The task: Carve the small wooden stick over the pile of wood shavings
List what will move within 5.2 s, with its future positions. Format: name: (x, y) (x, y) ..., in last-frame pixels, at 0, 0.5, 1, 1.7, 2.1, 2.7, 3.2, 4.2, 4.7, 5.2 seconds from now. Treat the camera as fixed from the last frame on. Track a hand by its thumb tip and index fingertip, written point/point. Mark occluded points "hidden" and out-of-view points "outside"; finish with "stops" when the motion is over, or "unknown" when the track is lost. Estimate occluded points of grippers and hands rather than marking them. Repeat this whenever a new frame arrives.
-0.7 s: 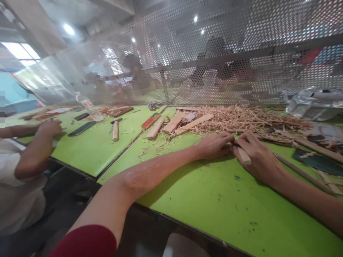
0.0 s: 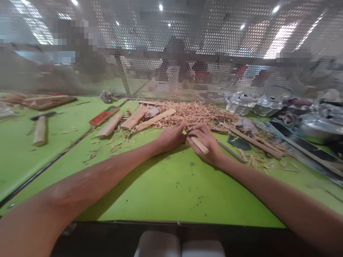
small wooden stick: (199, 145) (196, 142) (192, 142) (186, 136) (190, 135) (187, 137) stops
small dark sandpaper piece: (183, 141) (185, 141) (186, 140) (182, 142) (182, 143) (181, 146) (181, 147) (177, 151) stops
left hand: (182, 135)/(186, 131) (182, 136)/(184, 138) (187, 134)/(185, 139) (185, 142)/(185, 139) (178, 140)/(181, 137) (184, 138)/(184, 138) (183, 138)/(180, 140) (183, 142)/(175, 142) stops
right hand: (188, 137)/(185, 139) (192, 135)/(187, 137) (195, 136)/(189, 138) (191, 136)/(183, 137) (194, 129)/(190, 130) (189, 135)/(187, 138) (188, 136)/(186, 140) (192, 135)/(188, 138) (185, 137)/(182, 141) (186, 135)/(185, 140)

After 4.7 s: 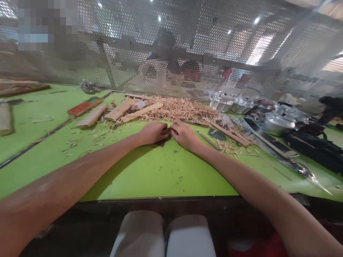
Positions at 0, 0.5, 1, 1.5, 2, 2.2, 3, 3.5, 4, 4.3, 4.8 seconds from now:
right hand: (171, 129)/(168, 133) (172, 128)/(171, 132) (175, 127)/(173, 131) (176, 129)/(174, 134) (175, 131)/(171, 136) (176, 129)/(174, 134) (173, 130)/(171, 133) (172, 131)/(171, 134) (175, 128)/(174, 132) (174, 129)/(173, 133) (178, 127)/(176, 131)

